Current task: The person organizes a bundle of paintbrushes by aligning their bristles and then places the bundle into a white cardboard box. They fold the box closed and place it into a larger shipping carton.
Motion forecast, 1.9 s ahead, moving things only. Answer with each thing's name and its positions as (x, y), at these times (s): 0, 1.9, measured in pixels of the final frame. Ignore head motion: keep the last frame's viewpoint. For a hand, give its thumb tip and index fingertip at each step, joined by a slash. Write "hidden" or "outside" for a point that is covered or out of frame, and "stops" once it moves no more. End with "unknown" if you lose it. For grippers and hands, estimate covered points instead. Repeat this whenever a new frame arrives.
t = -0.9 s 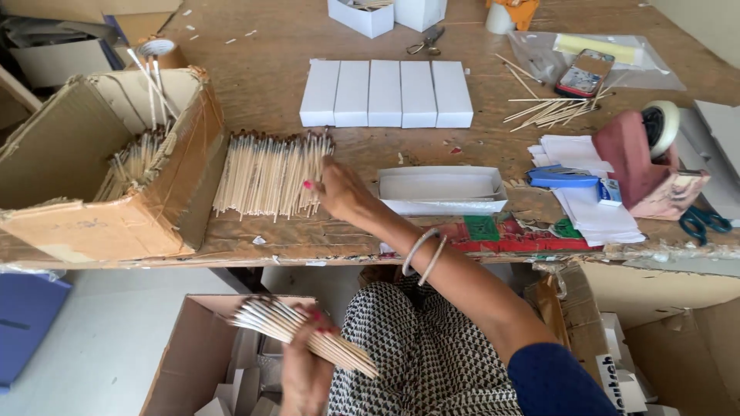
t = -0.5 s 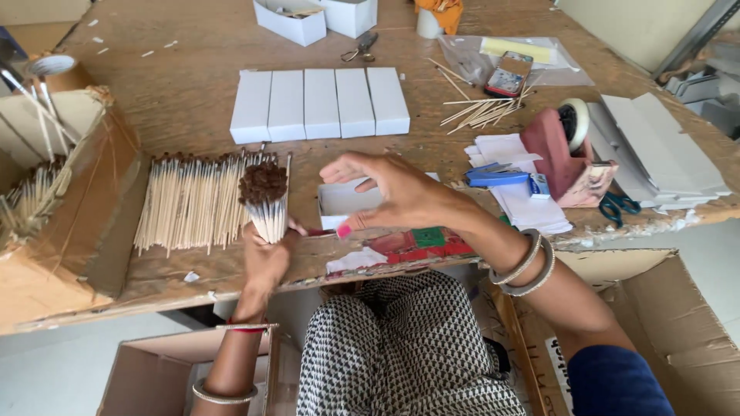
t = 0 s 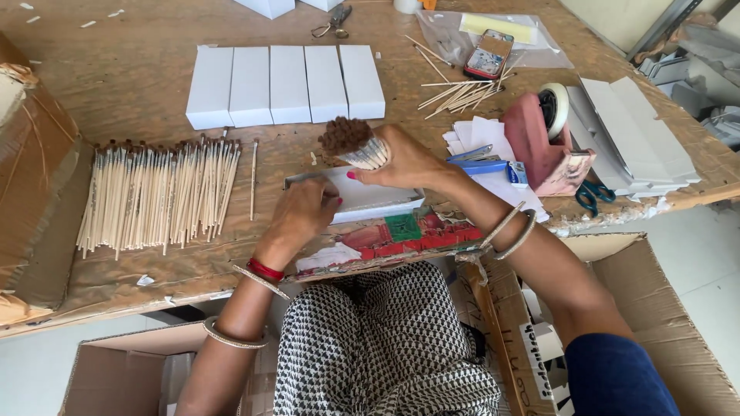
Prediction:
bundle of wooden paintbrushes: (361, 148) (345, 200)
left hand: (337, 201)/(334, 192) (174, 153)/(158, 149)
right hand: (354, 176)/(356, 155) (561, 377)/(559, 364)

